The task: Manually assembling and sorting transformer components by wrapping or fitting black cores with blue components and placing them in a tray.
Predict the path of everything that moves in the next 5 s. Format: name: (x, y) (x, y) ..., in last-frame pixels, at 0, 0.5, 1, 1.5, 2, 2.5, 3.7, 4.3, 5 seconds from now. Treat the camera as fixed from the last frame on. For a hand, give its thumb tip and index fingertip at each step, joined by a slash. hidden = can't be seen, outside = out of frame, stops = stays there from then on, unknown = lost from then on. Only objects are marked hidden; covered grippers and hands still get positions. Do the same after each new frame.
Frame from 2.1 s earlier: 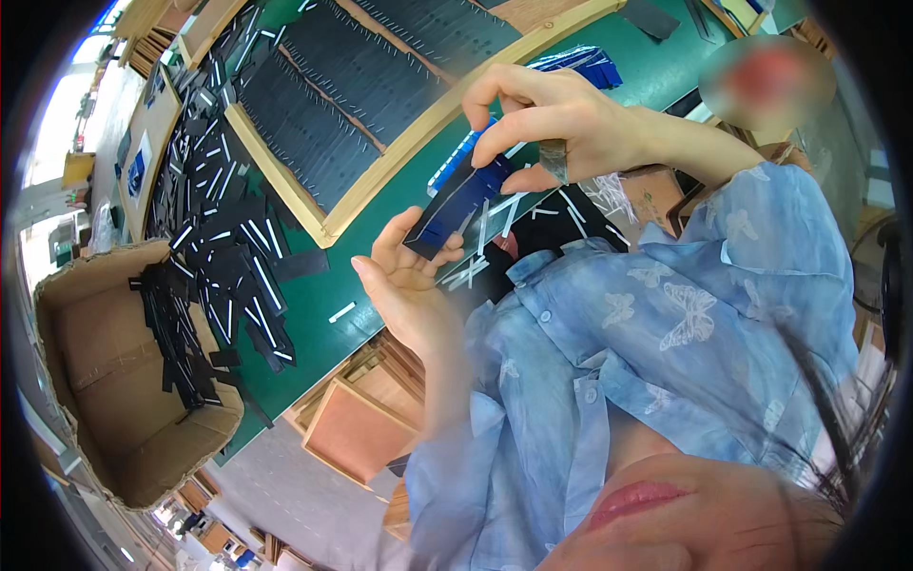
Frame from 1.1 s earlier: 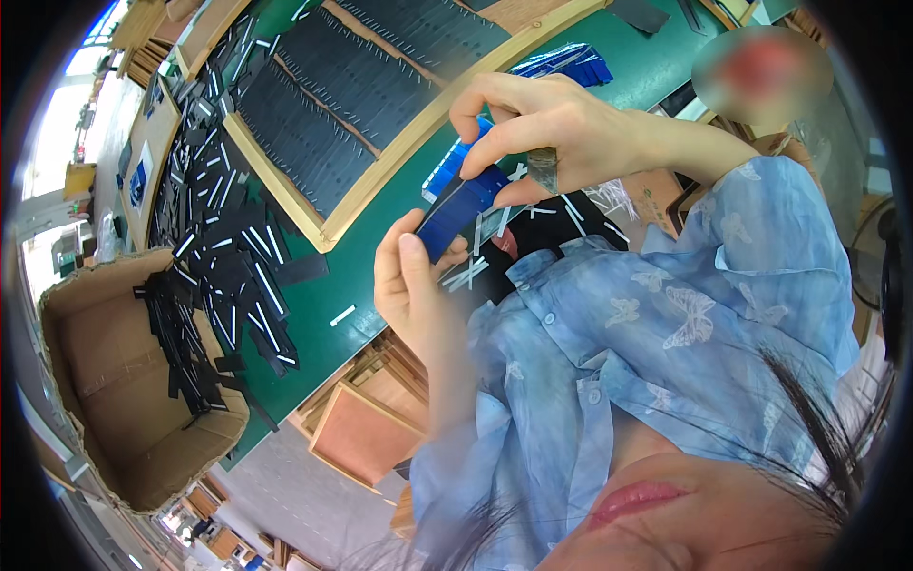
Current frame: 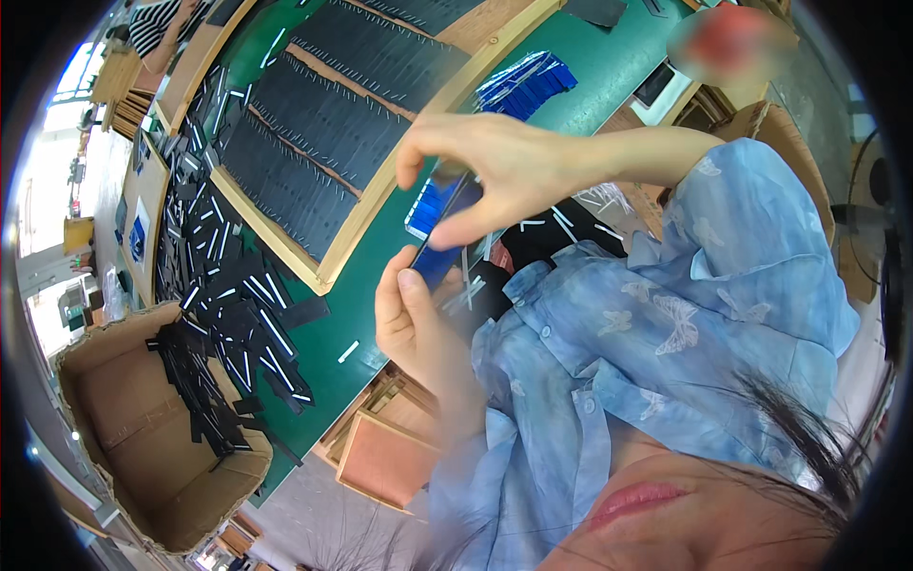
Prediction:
tape-wrapped metal blade tool: (451, 174) (471, 155) (472, 4) outside outside (468, 71) (401, 122) (486, 152) (498, 154)
black card with blue cell strip: (441, 246) (428, 245) (435, 21) (447, 19) hidden hidden hidden hidden hidden
black adhesive backing card: (304, 313) (304, 313) (304, 313) (304, 313) (304, 313) (299, 334) (382, 294) (357, 285) (356, 291)
left hand: (402, 271)/(409, 246) (376, 277)/(375, 270) (365, 249)/(401, 210) (375, 256)/(383, 233) (297, 337)/(283, 343) (291, 337)/(280, 348) (366, 290)/(376, 256) (329, 324)/(324, 302) (319, 343)/(334, 305)
right hand: (444, 232)/(420, 176) (450, 210)/(447, 200) (463, 47)/(444, 24) (480, 12)/outside (464, 5)/(443, 2) (435, 87)/(417, 80) (409, 264)/(389, 250) (480, 171)/(437, 152) (480, 168)/(457, 150)

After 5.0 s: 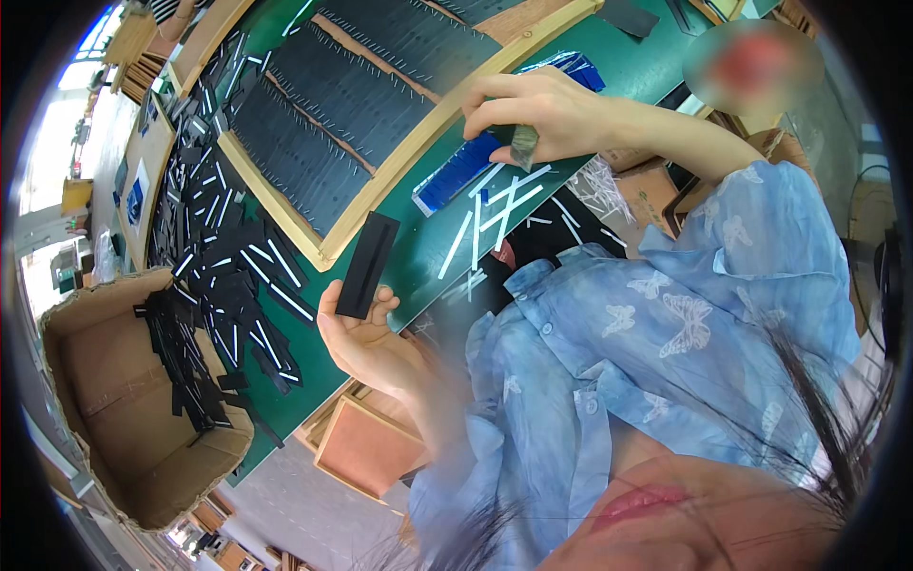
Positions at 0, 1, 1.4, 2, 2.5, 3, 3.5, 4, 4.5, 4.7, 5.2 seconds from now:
tape-wrapped metal blade tool: (524, 146) (555, 184) (554, 187) (548, 192) (547, 192) (539, 191) (539, 193) (537, 195) (534, 196) stops
black adhesive backing card: (367, 266) (445, 223) (447, 225) (445, 229) (450, 230) (458, 228) (455, 231) (449, 234) (447, 238) (443, 238) (443, 244)
blue cell strip: (459, 171) (461, 229) (461, 231) (458, 236) (459, 236) (456, 236) (453, 238) (448, 241) (444, 243) stops
left hand: (319, 317)/(337, 280) (352, 285)/(406, 233) (355, 285)/(407, 234) (358, 288)/(409, 237) (387, 262)/(411, 234) (388, 258)/(406, 234) (387, 260)/(406, 235) (382, 261)/(402, 236) (380, 263)/(401, 239) stops
right hand: (503, 157)/(483, 136) (520, 205)/(491, 181) (523, 210)/(493, 184) (517, 214)/(489, 188) (514, 217)/(486, 192) (508, 230)/(487, 199) (506, 230)/(486, 202) (502, 233)/(484, 203) (498, 235)/(477, 207) unknown

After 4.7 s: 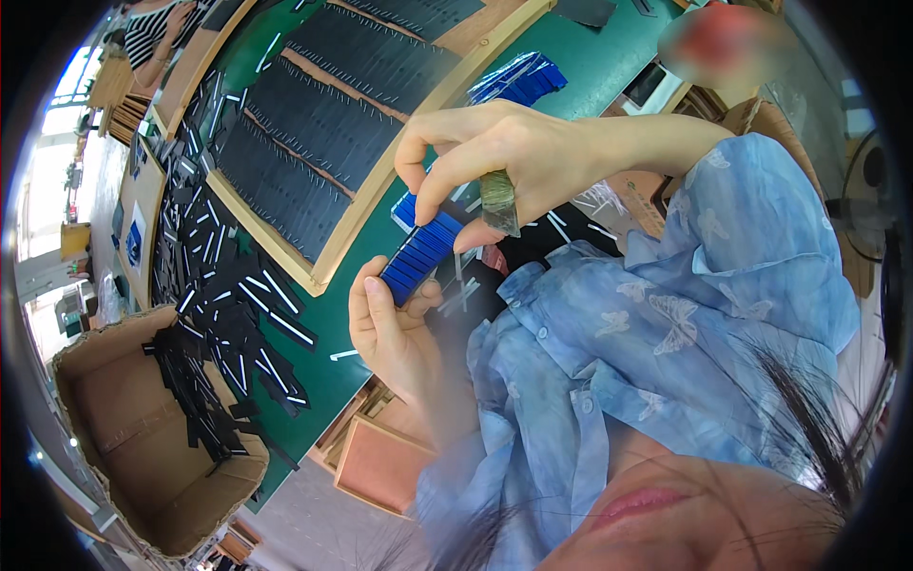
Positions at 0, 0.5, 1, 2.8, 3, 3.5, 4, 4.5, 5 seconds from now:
tape-wrapped metal blade tool: (497, 202) (495, 206) (495, 204) (487, 7) (483, 7) (472, 8) (487, 25) (391, 157) (464, 148)
black adhesive backing card: (417, 253) (415, 259) (412, 259) (447, 15) (453, 25) (449, 27) hidden hidden hidden
black adhesive backing card: hidden hidden hidden hidden hidden hidden (292, 333) (307, 285) (379, 253)
left hand: (363, 283)/(381, 259) (362, 285)/(379, 261) (357, 287)/(376, 265) (368, 238)/(415, 198) (385, 238)/(398, 210) (384, 249)/(389, 223) (299, 311)/(290, 322) (307, 314)/(300, 308) (335, 288)/(340, 265)

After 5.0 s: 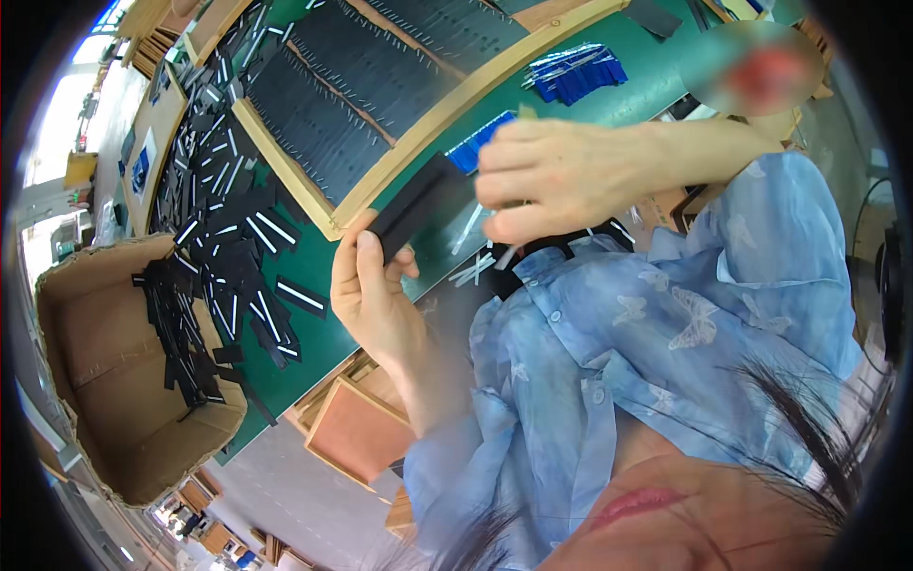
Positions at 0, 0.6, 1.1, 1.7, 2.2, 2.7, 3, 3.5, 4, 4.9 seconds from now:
tape-wrapped metal blade tool: (526, 114) (537, 119) (567, 161) (573, 155) (576, 160) (563, 155) (556, 156) (556, 160) (555, 161) (541, 133)
black adhesive backing card: (415, 206) (384, 225) (447, 197) (461, 191) (467, 190) (470, 193) (466, 195) stops
blue cell strip: (479, 146) (476, 150) (477, 208) (476, 200) (480, 201) (476, 202) (469, 205) (464, 207) stops
left hand: (362, 234)/(371, 212) (341, 264)/(345, 237) (344, 253)/(399, 202) (349, 266)/(418, 206) (355, 262)/(419, 205) (406, 223)/(423, 203) (398, 227)/(417, 207) (392, 229)/(414, 209) (389, 233)/(412, 212) (393, 225)/(401, 221)
right hand: (523, 229)/(515, 211) (522, 135)/(499, 112) (529, 169)/(506, 150) (536, 178)/(507, 149) (543, 181)/(519, 153) (530, 187)/(510, 160) (524, 195)/(504, 164) (523, 198)/(502, 166) (525, 200)/(500, 163) (507, 175)/(495, 169)

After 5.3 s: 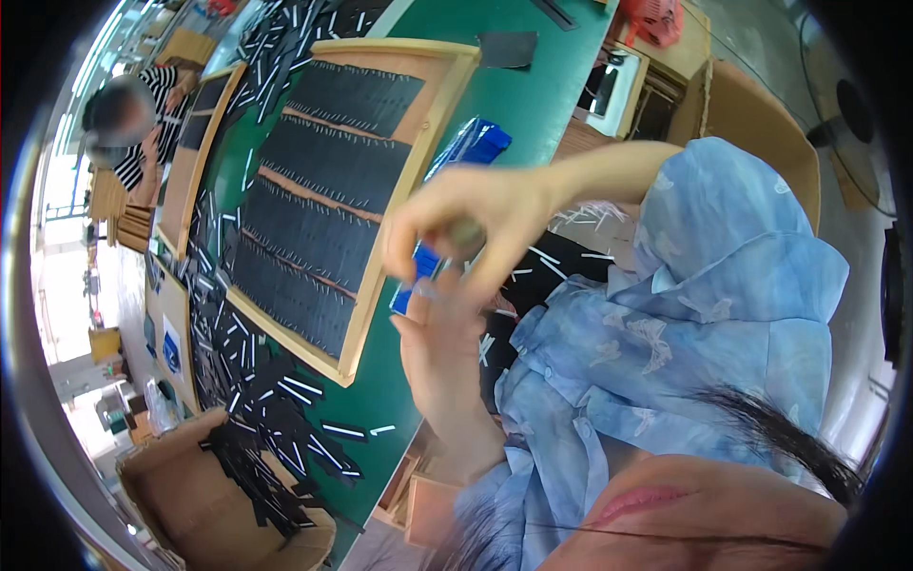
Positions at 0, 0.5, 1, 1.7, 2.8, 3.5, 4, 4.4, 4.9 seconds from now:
tape-wrapped metal blade tool: (461, 237) (420, 77) (412, 86) (431, 251) (489, 266) (493, 250) (482, 257) (476, 256) (475, 270)
black adhesive backing card: (447, 274) (407, 107) (415, 123) hidden hidden hidden hidden hidden hidden
black adhesive backing card: (344, 431) (344, 431) (344, 431) (323, 406) (386, 372) (387, 351) (412, 326) (419, 326) (421, 326)
blue cell strip: hidden hidden hidden hidden (415, 278) (413, 278) (427, 322) stops
left hand: (399, 326)/(418, 282) (382, 359)/(386, 326) (409, 372)/(398, 364) (353, 413)/(343, 412) (367, 408)/(360, 387) (354, 409)/(369, 367) unknown
right hand: (461, 312)/(417, 284) (435, 92)/(411, 83) (429, 99)/(411, 85) (421, 293)/(396, 273) (484, 272)/(467, 275) (465, 252)/(439, 259) (465, 282)/(428, 280) (465, 290)/(430, 286) (463, 302)/(437, 291)

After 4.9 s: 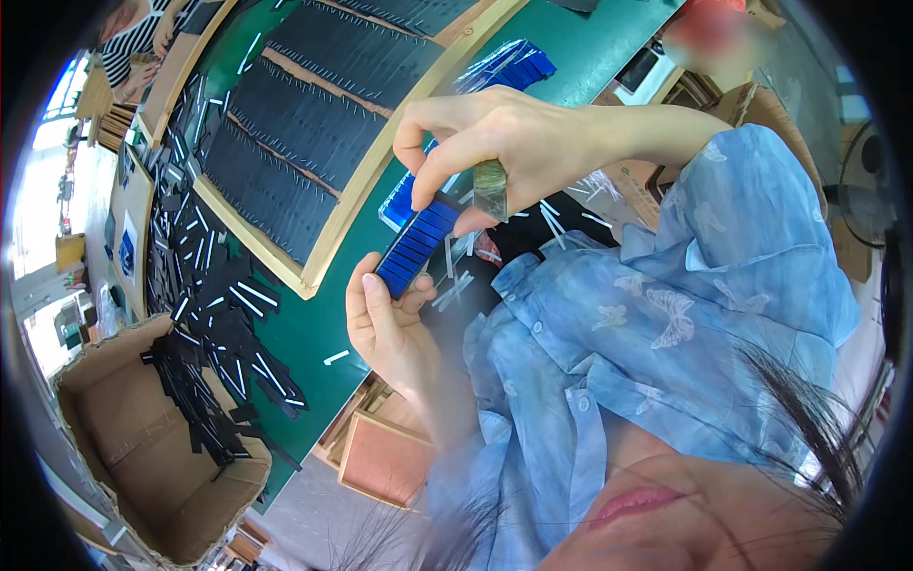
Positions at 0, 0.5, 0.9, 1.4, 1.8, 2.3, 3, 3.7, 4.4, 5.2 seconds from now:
tape-wrapped metal blade tool: (491, 188) (482, 190) (482, 195) (481, 200) (469, 180) (448, 146) outside outside (494, 28) (517, 35)
black adhesive backing card: (414, 243) (406, 249) (404, 251) (403, 254) (404, 254) (408, 240) outside outside hidden hidden
wooden tray of black cards: (317, 126) (317, 126) (317, 126) (317, 126) (317, 126) (317, 126) (317, 126) (317, 126) (327, 88) (329, 86)
left hand: (362, 278)/(375, 256) (357, 284)/(370, 259) (355, 285)/(369, 259) (354, 289)/(367, 263) (349, 296)/(364, 267) (361, 282)/(369, 258) (355, 254)/(366, 215) (356, 322)/(316, 315) (340, 284)/(314, 265) unknown
right hand: (468, 223)/(441, 203) (461, 229)/(433, 208) (458, 231)/(431, 211) (458, 238)/(429, 213) (457, 238)/(413, 200) (424, 197)/(434, 164) (475, 30)/(460, 4) outside (499, 7)/(487, 2) (517, 16)/(509, 11)

